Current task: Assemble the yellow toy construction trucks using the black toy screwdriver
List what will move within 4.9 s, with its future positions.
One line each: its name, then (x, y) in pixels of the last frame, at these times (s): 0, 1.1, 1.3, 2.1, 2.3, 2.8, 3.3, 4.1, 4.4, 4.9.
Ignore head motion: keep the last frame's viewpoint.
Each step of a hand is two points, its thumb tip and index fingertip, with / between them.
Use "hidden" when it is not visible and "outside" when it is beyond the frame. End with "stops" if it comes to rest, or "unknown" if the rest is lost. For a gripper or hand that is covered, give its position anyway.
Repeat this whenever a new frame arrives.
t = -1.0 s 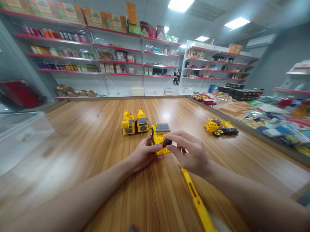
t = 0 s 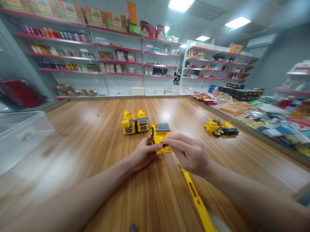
yellow toy crane truck body: (160, 137) (157, 136) (156, 135) (164, 143) (164, 145) (164, 143) (163, 143) (164, 132) (163, 133) (165, 141)
black toy screwdriver: (166, 144) (173, 141) (174, 140) (174, 137) (175, 138) (180, 135) (184, 135) (176, 151) (174, 157) (194, 132)
yellow toy crane boom: (197, 200) (197, 200) (197, 200) (197, 200) (197, 200) (197, 200) (197, 200) (197, 201) (186, 189) (173, 136)
left hand: (163, 145)/(163, 136) (162, 145)/(161, 135) (161, 145)/(160, 134) (164, 142)/(166, 141) (164, 141)/(165, 142) (160, 138)/(165, 143) (155, 139)/(155, 140) (160, 145)/(159, 129) (160, 144)/(158, 133) (157, 139)/(154, 139)
right hand: (174, 147)/(165, 141) (171, 143)/(169, 139) (171, 143)/(170, 138) (170, 142)/(171, 135) (170, 140)/(170, 136) (177, 134)/(174, 128) (179, 130)/(176, 127) (174, 177)/(180, 163) (168, 161)/(169, 161) (186, 125)/(186, 122)

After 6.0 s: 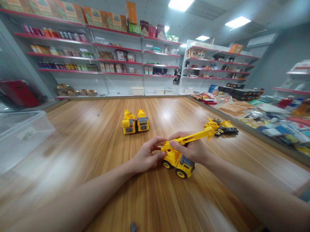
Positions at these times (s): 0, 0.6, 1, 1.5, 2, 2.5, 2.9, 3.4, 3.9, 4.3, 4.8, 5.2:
yellow toy crane truck body: (177, 162) (178, 163) (179, 164) (179, 166) (183, 170) (182, 173) (184, 174) (182, 173) (182, 174) (185, 173) (179, 164) (178, 163)
yellow toy crane boom: (192, 137) (193, 139) (193, 141) (193, 143) (196, 141) (198, 147) (202, 150) (201, 147) (199, 151) (198, 142) (199, 142) (190, 137)
left hand: (167, 153)/(170, 143) (167, 156)/(169, 144) (167, 157)/(170, 146) (168, 156)/(171, 148) (170, 160)/(174, 149) (172, 167)/(179, 150) (172, 171)/(179, 156) (171, 170)/(178, 154) (172, 168)/(176, 158) (173, 169)/(175, 163) (168, 154)/(172, 144) (167, 151)/(173, 144)
right hand: (172, 141)/(169, 141) (171, 144)/(167, 141) (171, 145)/(165, 143) (171, 147)/(164, 145) (170, 147)/(167, 148) (172, 152)/(167, 151) (173, 153)/(169, 154) (173, 152)/(169, 154) (171, 156)/(167, 159) (172, 154)/(167, 158) (171, 145)/(170, 141) (169, 143)/(172, 148)

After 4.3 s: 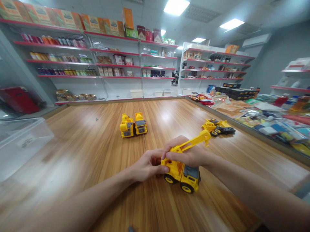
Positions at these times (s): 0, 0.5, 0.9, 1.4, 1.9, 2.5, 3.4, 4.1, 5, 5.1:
yellow toy crane truck body: (181, 174) (176, 166) (175, 165) (175, 165) (176, 166) (175, 167) (157, 161) (156, 164) (155, 169) (156, 170)
yellow toy crane boom: (189, 144) (189, 144) (184, 139) (190, 140) (186, 138) (183, 140) (153, 140) (151, 144) (149, 153) (147, 172)
left hand: (170, 171)/(172, 165) (165, 156)/(169, 146) (164, 153)/(170, 146) (164, 153)/(168, 142) (165, 154)/(170, 147) (165, 152)/(170, 145) (156, 143)/(156, 134) (158, 147)/(159, 137) (158, 149)/(161, 145) (158, 148)/(161, 148)
right hand: (168, 156)/(164, 161) (168, 147)/(166, 143) (165, 145)/(169, 150) (169, 143)/(167, 146) (167, 142)/(169, 148) (166, 146)/(165, 146) outside (163, 229)/(159, 229) (167, 148)/(163, 147) (166, 148)/(163, 148)

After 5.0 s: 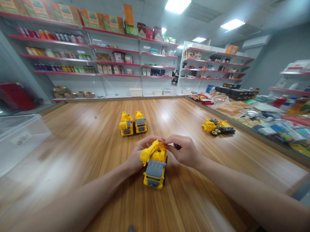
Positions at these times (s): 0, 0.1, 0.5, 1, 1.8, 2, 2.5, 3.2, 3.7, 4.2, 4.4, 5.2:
black toy screwdriver: (177, 146) (177, 146) (177, 145) (177, 144) (176, 147) (176, 146) (175, 145) (177, 138) (176, 139) stops
yellow toy crane boom: (149, 151) (148, 171) (150, 171) (152, 172) (153, 172) (153, 173) (157, 172) (158, 172) (158, 173) (160, 172) (160, 171) (162, 169)
right hand: (167, 146)/(164, 146) (167, 147)/(163, 147) (166, 147)/(163, 145) (166, 145)/(165, 145) (166, 147)/(165, 147) (167, 144)/(167, 149) (166, 143)/(166, 146) (172, 135)/(172, 134) (172, 135)/(171, 134) (172, 135)/(171, 135) (171, 137)/(169, 135) (168, 142)/(169, 136)

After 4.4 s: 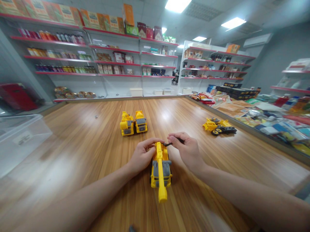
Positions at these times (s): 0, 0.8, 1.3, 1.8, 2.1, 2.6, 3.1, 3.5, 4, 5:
right hand: (172, 137)/(170, 135) (169, 142)/(169, 136) (168, 142)/(170, 139) (167, 144)/(167, 146) (168, 146)/(166, 144) (169, 148)/(167, 147) (169, 147)/(168, 147) (169, 148)/(168, 147) (168, 147)/(168, 148) (168, 146)/(165, 146)

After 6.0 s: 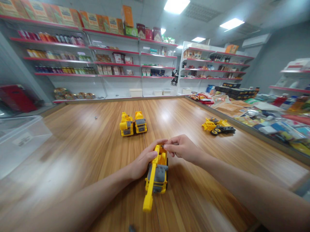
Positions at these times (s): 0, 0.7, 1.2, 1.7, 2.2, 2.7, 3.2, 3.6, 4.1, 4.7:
yellow toy crane truck body: (158, 173) (156, 152) (156, 152) (155, 153) (156, 168) (156, 170) (158, 165) (158, 160) stops
black toy screwdriver: hidden hidden hidden hidden (174, 160) (172, 157) (174, 152) (173, 153) (174, 154) (174, 151)
yellow toy crane boom: (153, 176) (154, 153) (152, 153) (150, 154) (146, 164) (148, 166) (152, 164) (154, 161) (157, 163) (157, 162)
small gray toy screw: (131, 229) (131, 229) (133, 226) hidden hidden hidden hidden (161, 150) stops
left hand: (158, 152)/(167, 141) (151, 137)/(155, 133) (150, 137)/(156, 137) (151, 137)/(158, 137) (157, 146)/(167, 143) (159, 148)/(169, 145) (157, 145)/(163, 143) stops
right hand: (164, 147)/(170, 154) (154, 216)/(149, 209) outside outside/(146, 231) (164, 163)/(162, 161) (161, 160)/(160, 159) (164, 152)/(163, 152) (165, 152)/(161, 153) (165, 154)/(161, 153) (165, 150)/(164, 153)

